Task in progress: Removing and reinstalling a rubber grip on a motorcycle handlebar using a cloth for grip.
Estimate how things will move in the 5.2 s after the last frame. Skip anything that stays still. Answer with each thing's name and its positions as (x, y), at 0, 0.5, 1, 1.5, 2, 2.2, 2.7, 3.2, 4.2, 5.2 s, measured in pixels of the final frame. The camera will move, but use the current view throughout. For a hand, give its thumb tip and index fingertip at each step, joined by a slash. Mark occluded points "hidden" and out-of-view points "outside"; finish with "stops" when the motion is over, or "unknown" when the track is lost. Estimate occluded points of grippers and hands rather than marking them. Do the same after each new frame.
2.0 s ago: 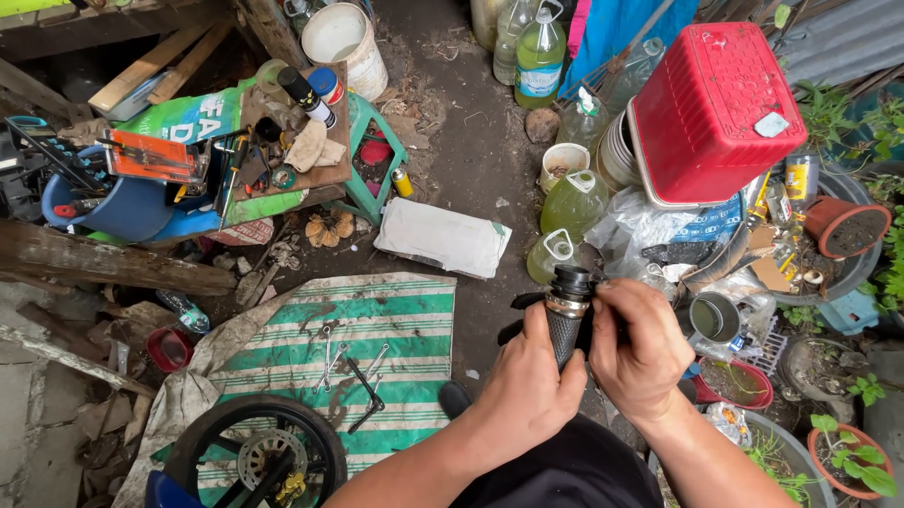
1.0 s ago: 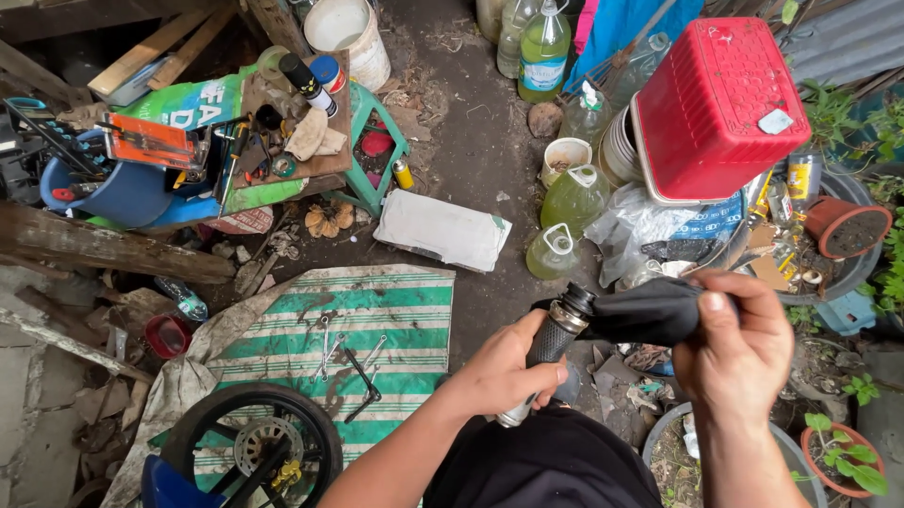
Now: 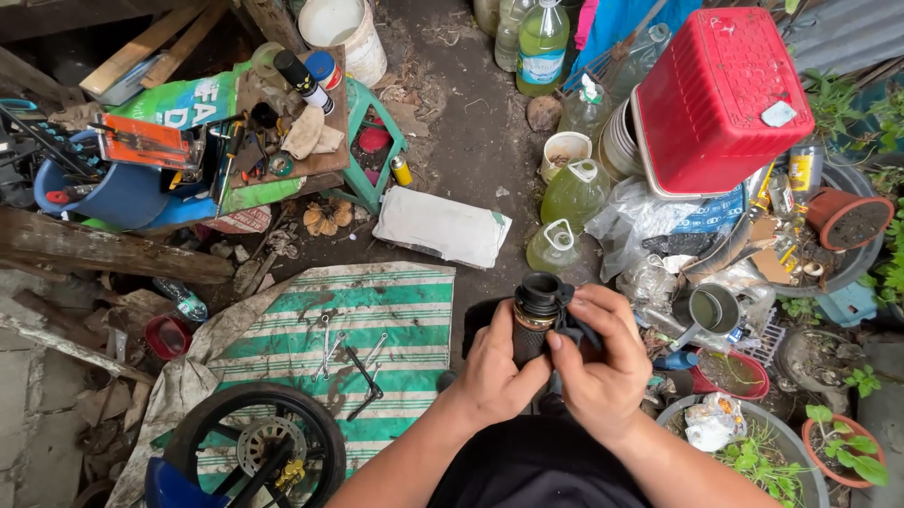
black and silver motorcycle throttle grip: (531, 336) (538, 329) (540, 318) (528, 315) (520, 306) (503, 298) (532, 306) (534, 313) (508, 238) (432, 219)
black cloth: (576, 333) (569, 326) (571, 313) (587, 327) (574, 321) (581, 324) (551, 328) (549, 335) (558, 258) (546, 276)
left hand: (545, 352)/(534, 313) (550, 348)/(522, 297) (552, 337)/(524, 290) (542, 329)/(508, 288) (527, 322)/(509, 283) (506, 311)/(503, 275) (516, 308)/(529, 287) (524, 310)/(529, 300) (554, 241)/(527, 231) (469, 203)/(449, 206)
right hand: (557, 332)/(572, 308) (587, 330)/(584, 328) (584, 308)/(574, 296) (602, 302)/(605, 294) (592, 296)/(581, 290) (620, 298)/(619, 285) (556, 270)/(543, 286) (540, 275)/(545, 287) (556, 292)/(592, 244) (571, 305)/(555, 279)

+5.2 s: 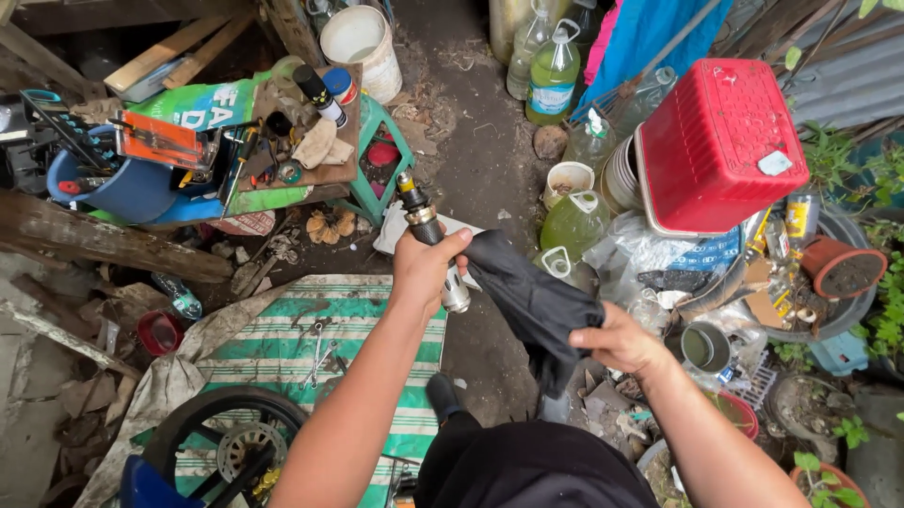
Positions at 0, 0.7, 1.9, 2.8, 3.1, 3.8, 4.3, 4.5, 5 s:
black and silver motorcycle throttle grip: (431, 243) (423, 279) (467, 248) (472, 249) (485, 247) (427, 234) (415, 248) (412, 247) (403, 255)
black cloth: (537, 308) (574, 348) (495, 334) (544, 289) (529, 304) (498, 330) (539, 334) (557, 349) (562, 382)
left hand: (467, 231)/(448, 231) (426, 260)/(429, 265) (445, 253)/(431, 214) (487, 219)/(475, 227) (480, 202)/(480, 217) (409, 199)/(412, 207) (396, 215)/(418, 224) (395, 218)/(416, 228) (380, 229)/(401, 236)
right hand: (559, 339)/(545, 312) (552, 401)/(562, 360) (497, 323)/(502, 309) (490, 313)/(502, 320) (503, 302)/(512, 298) (490, 318)/(488, 295) (544, 349)/(561, 361) (563, 363)/(546, 335) (571, 368)/(561, 357)

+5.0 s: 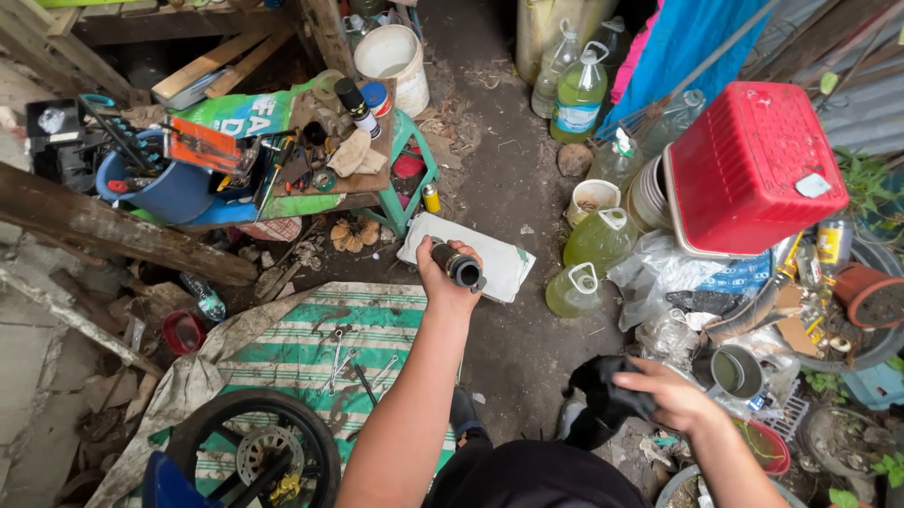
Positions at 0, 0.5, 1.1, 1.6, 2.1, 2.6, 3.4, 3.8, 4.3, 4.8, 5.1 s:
black and silver motorcycle throttle grip: (451, 261) (452, 266) (475, 270) (478, 268) (457, 250) (454, 238) (458, 238) (461, 243) (466, 238) (517, 239) (500, 275)
black cloth: (606, 395) (546, 344) (514, 333) (517, 348) (526, 331) (610, 390) (510, 331) (497, 333) (503, 340) (520, 344) (552, 325)
left hand: (429, 235)/(450, 242) (424, 236)/(442, 250) (457, 228)/(468, 246) (453, 226)/(468, 248) (419, 217)/(452, 228) (420, 201)/(453, 215) (426, 192)/(461, 210) (429, 194)/(461, 213) (431, 193)/(460, 210) (506, 201)/(438, 163) (508, 297)/(523, 273)
right hand: (617, 380)/(604, 370) (551, 382)/(550, 376) (532, 362)/(552, 361) (526, 351)/(548, 354) (536, 326)/(533, 333) (615, 369)/(645, 370) (532, 369)/(510, 329) (507, 351)/(499, 335) (495, 338)/(480, 298) (537, 317)/(526, 307) (545, 340)/(530, 330)

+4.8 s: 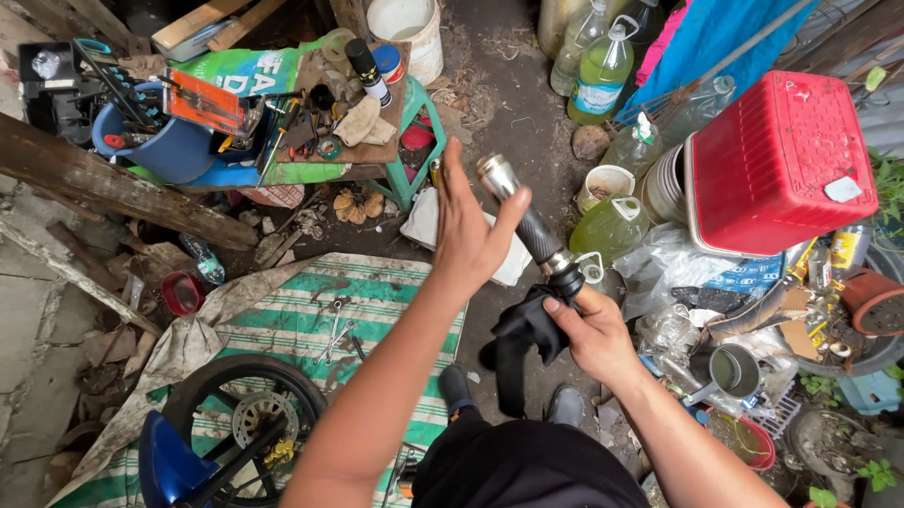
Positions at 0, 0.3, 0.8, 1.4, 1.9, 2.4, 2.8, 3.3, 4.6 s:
black and silver motorcycle throttle grip: (531, 229) (510, 265) (515, 299) (491, 258) (476, 262) (476, 263) (479, 265) (488, 278) (511, 306)
black cloth: (525, 339) (561, 322) (529, 360) (622, 334) (599, 374) (579, 361) (567, 368) (554, 347) (530, 402)
left hand: (526, 190)/(452, 142) (517, 289)/(534, 265) (514, 316)/(519, 307) (513, 259)/(502, 251) (499, 252)/(485, 255) (502, 256)/(489, 253) (498, 263)/(491, 256) (510, 275)/(502, 267) (518, 322)/(532, 306)
right hand: (546, 312)/(535, 301) (553, 337)/(537, 326) (591, 352)/(581, 356) (654, 343)/(640, 311) (613, 386)/(608, 344) (573, 392)/(565, 335) (567, 392)/(552, 341) (545, 379)/(541, 358) (522, 376)/(521, 342)

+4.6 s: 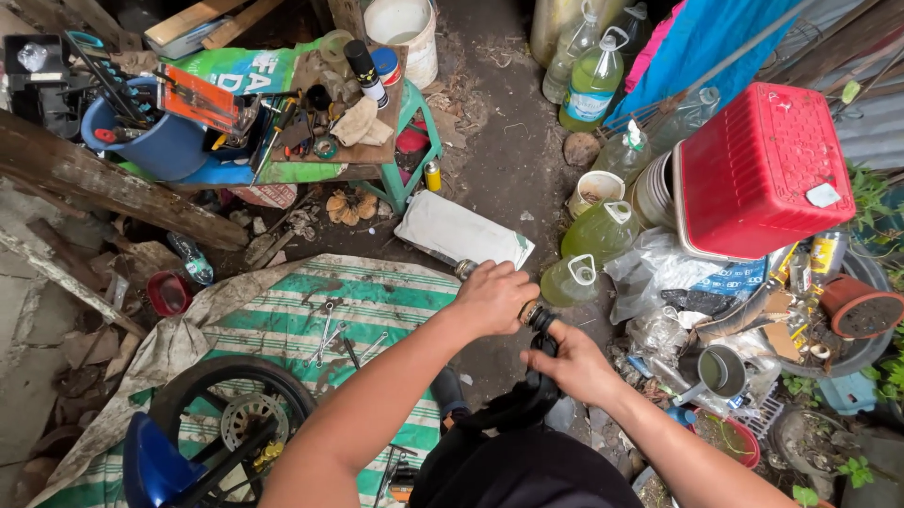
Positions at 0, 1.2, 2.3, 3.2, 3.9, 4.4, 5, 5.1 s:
black and silver motorcycle throttle grip: (508, 298) (443, 281) (509, 305) (523, 309) (537, 308) (533, 331) (538, 312) (540, 312)
black cloth: (527, 391) (580, 351) (582, 317) (568, 325) (574, 308) (587, 286) (585, 297) (585, 300)
left hand: (515, 314)/(529, 299) (451, 276)/(450, 257) (532, 297)/(530, 303) (544, 312)/(540, 294) (557, 322)/(540, 288) (550, 323)/(559, 342) (559, 323)/(539, 317) (558, 324)/(533, 309)
right hand: (519, 365)/(518, 333) (577, 340)/(590, 324) (564, 271)/(568, 259) (569, 278)/(564, 266) (576, 288)/(577, 281) (573, 285)/(582, 280) (592, 282)/(597, 274) (594, 285)/(593, 277)

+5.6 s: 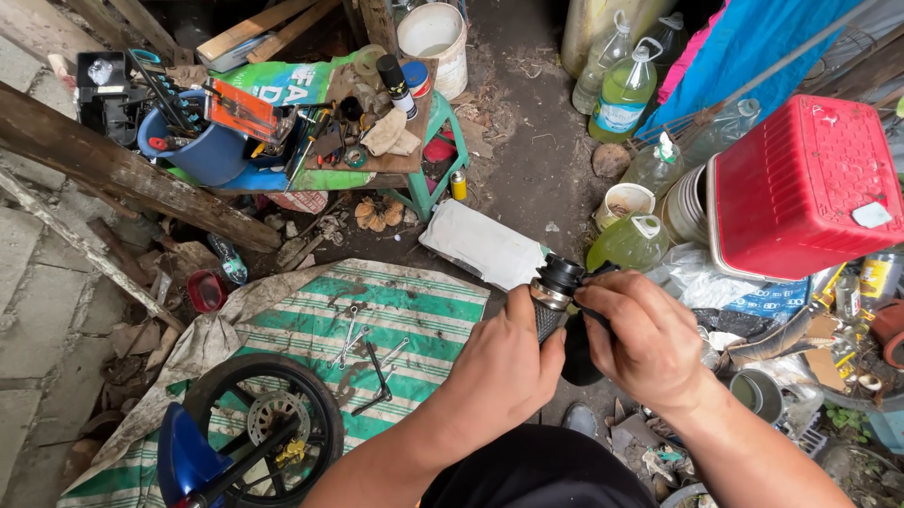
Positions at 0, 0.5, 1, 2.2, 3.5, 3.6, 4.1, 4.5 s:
black and silver motorcycle throttle grip: (545, 320) (546, 343) (541, 352) (301, 324) (340, 268) (342, 268) (342, 267) (322, 304)
black cloth: (582, 347) (603, 322) (591, 344) (434, 316) (374, 163) (357, 138) (318, 77) (318, 77)
left hand: (560, 334)/(534, 308) (576, 339)/(570, 354) (526, 327)/(568, 341) (312, 302)/(319, 302) (341, 251)/(347, 263) (343, 251)/(349, 264) (335, 251)/(343, 262) (296, 292)/(304, 297)
right hand: (592, 302)/(585, 293) (596, 300)/(601, 301) (586, 308)/(596, 305) (405, 288)/(417, 297) (346, 131)/(347, 131) (330, 105)/(332, 105) (361, 178)/(368, 184) (326, 282)/(351, 308)

